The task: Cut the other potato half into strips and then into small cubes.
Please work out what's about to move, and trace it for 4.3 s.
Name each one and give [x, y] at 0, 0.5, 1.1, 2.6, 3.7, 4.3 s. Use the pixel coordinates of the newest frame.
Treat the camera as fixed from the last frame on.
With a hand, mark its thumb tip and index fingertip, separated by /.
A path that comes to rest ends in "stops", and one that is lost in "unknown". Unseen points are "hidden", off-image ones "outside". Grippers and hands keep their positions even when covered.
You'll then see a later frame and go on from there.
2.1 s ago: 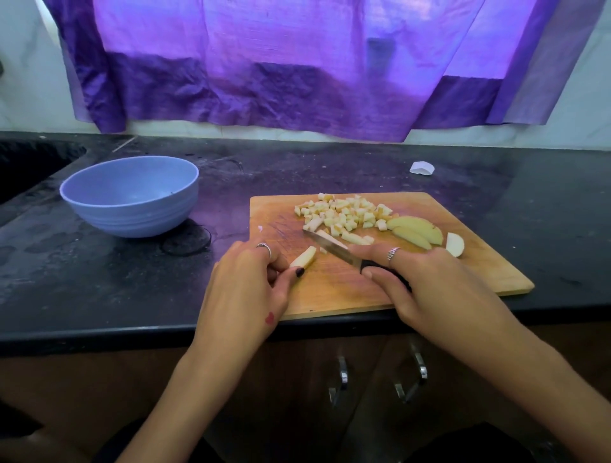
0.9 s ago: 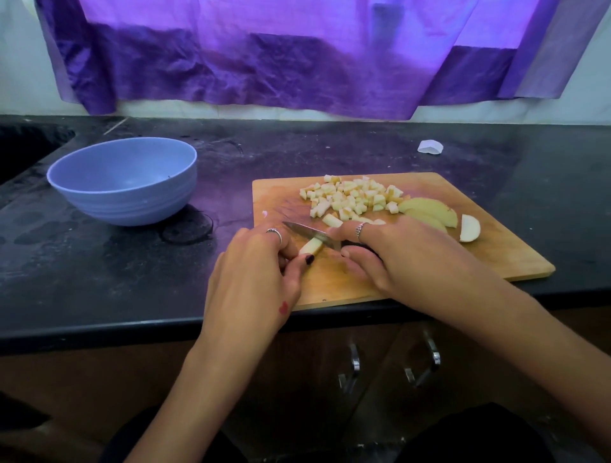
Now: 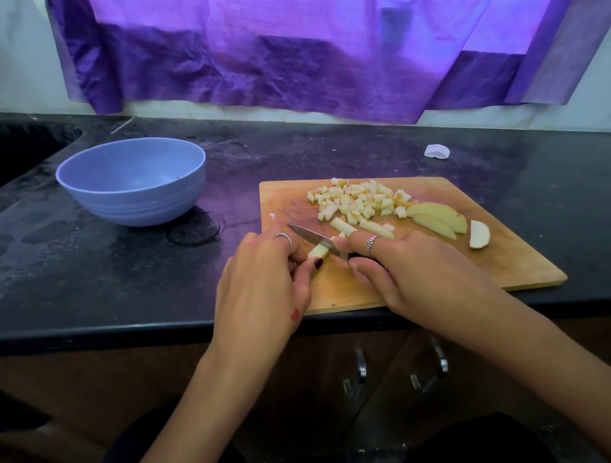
black-handled paring knife: [342, 252] [370, 268] [342, 257] [369, 256] [359, 266] [340, 267]
right hand: [344, 252]/[322, 228] [371, 275]/[371, 243] [338, 261]/[348, 252] [367, 266]/[387, 272] [356, 276]/[372, 276] [330, 275]/[351, 285]

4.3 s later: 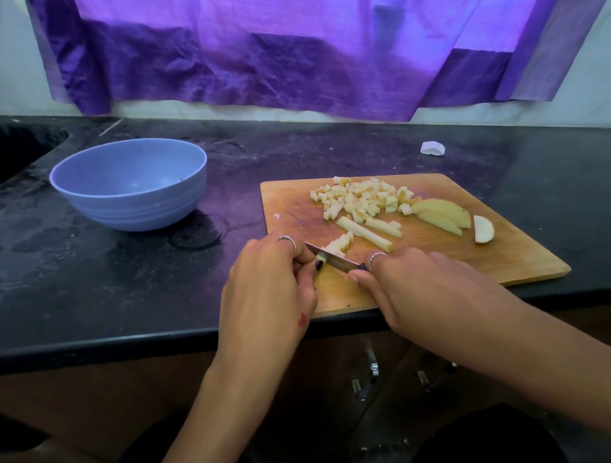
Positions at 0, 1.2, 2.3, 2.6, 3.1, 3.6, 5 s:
black-handled paring knife: [352, 266] [524, 241] [531, 291] [442, 278] [422, 217] [430, 258] [418, 256]
thick potato strip: [320, 258] hidden [327, 215] stops
long potato strip: [364, 233] [364, 233] [381, 183] [312, 227] [355, 256] [354, 258] [348, 262]
left hand: [316, 255]/[317, 262] [350, 211]/[357, 200] [380, 165]/[394, 160] [298, 246]/[305, 229] [346, 276]/[351, 261] [348, 275]/[343, 266] [335, 278]/[335, 284]
right hand: [343, 274]/[363, 284] [548, 265]/[543, 286] [551, 308]/[534, 316] [461, 278]/[454, 280] [428, 223]/[450, 239] [451, 258]/[450, 269] [424, 263]/[427, 254]

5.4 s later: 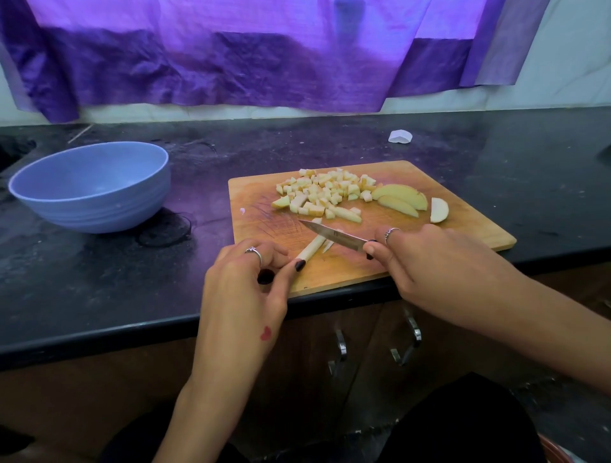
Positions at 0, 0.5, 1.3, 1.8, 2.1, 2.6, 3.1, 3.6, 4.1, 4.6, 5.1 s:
black-handled paring knife: [361, 245] [357, 247] [349, 248] [349, 253] [361, 236] [355, 247] [339, 254] [340, 253] [345, 252] [338, 264] [339, 268]
long potato strip: [310, 249] [308, 249] [306, 250] [305, 251] [305, 252] [304, 252] [303, 253] [303, 254] [302, 255] [301, 256] [299, 260]
right hand: [360, 242]/[380, 255] [361, 245]/[372, 247] [350, 244]/[385, 264] [347, 247]/[382, 270] [363, 237]/[382, 252] [356, 237]/[394, 257] [338, 251]/[377, 278] [343, 250]/[380, 278] [353, 255]/[387, 278] [331, 263]/[374, 285] [337, 264]/[377, 293]

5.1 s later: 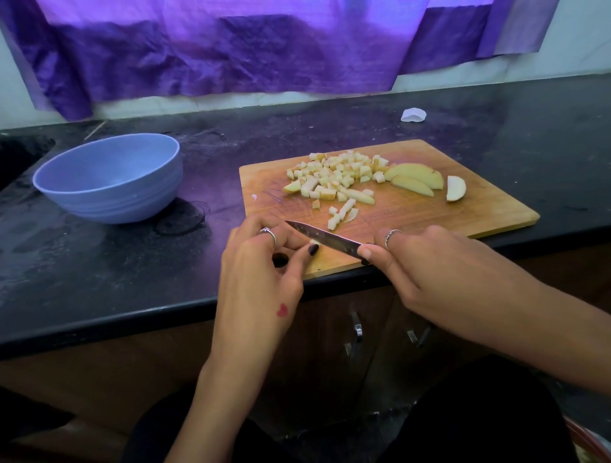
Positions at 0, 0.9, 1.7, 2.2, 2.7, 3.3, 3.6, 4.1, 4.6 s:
black-handled paring knife: [352, 248] [395, 198] [460, 200] [460, 206] [380, 211] [415, 194] [410, 196] [473, 125] [475, 130]
left hand: [310, 243]/[313, 245] [322, 208]/[313, 211] [369, 185]/[358, 182] [373, 176]/[372, 170] [288, 168]/[290, 163] [259, 172]/[271, 157] [258, 169]/[271, 150] [418, 174]/[435, 166] [425, 177]/[426, 174]
right hand: [350, 244]/[391, 272] [408, 200]/[395, 183] [471, 211]/[455, 194] [469, 217]/[452, 200] [391, 207]/[373, 201] [434, 192]/[412, 192] [426, 190]/[423, 185] [484, 127]/[472, 154] [490, 132]/[473, 153]

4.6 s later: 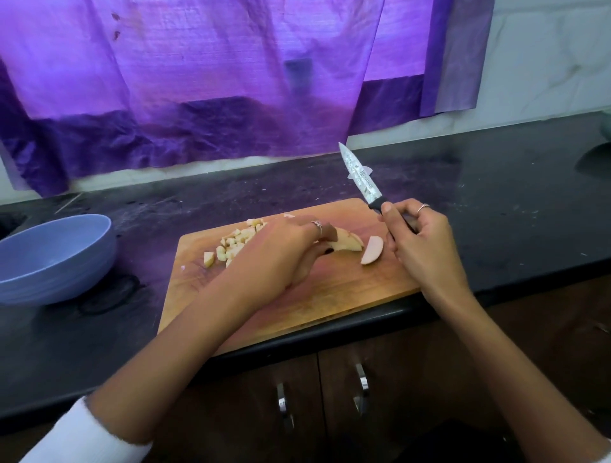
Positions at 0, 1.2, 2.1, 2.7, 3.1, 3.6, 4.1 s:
black-handled paring knife: [375, 199] [266, 296] [262, 314] [259, 299] [252, 311] [246, 309] [242, 313]
narrow potato slice with skin: [327, 249] [235, 294] [235, 296] [232, 298] [230, 298] stops
left hand: [330, 245]/[335, 241] [223, 294]/[220, 296] [225, 295]/[217, 303] stops
right hand: [386, 200]/[378, 218] [273, 304]/[261, 278] [270, 328]/[284, 351] [263, 308]/[253, 286] [251, 312]/[235, 281] [244, 319]/[232, 282] [241, 315]/[222, 278]

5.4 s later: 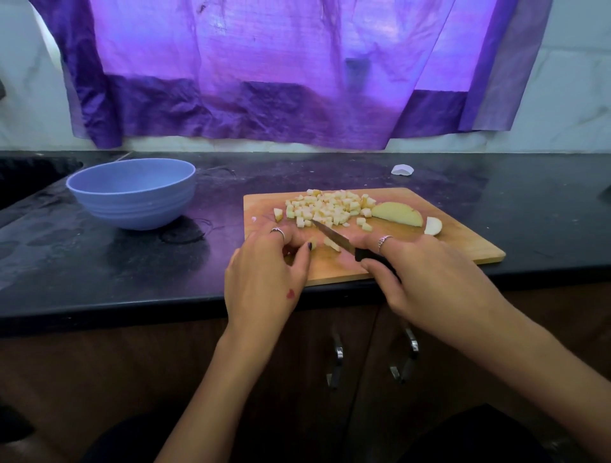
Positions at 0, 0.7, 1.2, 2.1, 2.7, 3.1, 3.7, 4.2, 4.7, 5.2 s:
black-handled paring knife: [353, 250] [325, 249] [348, 242] [339, 256] [332, 252] [326, 258] [384, 241] [375, 215] [456, 186] [471, 189]
left hand: [310, 239]/[305, 248] [306, 242]/[305, 243] [305, 241]/[294, 257] [310, 243]/[301, 258] [304, 247]/[302, 255] [303, 247]/[304, 254] [301, 222]/[308, 212] [291, 217]/[295, 205] [416, 217]/[412, 203] [442, 215]/[438, 218]
right hand: [356, 249]/[339, 223] [326, 248]/[310, 227] [351, 245]/[334, 216] [342, 259]/[324, 239] [336, 257]/[319, 228] [327, 258]/[312, 233] [403, 248]/[396, 245] [392, 221]/[383, 211] [470, 198]/[465, 198] [484, 200]/[475, 204]

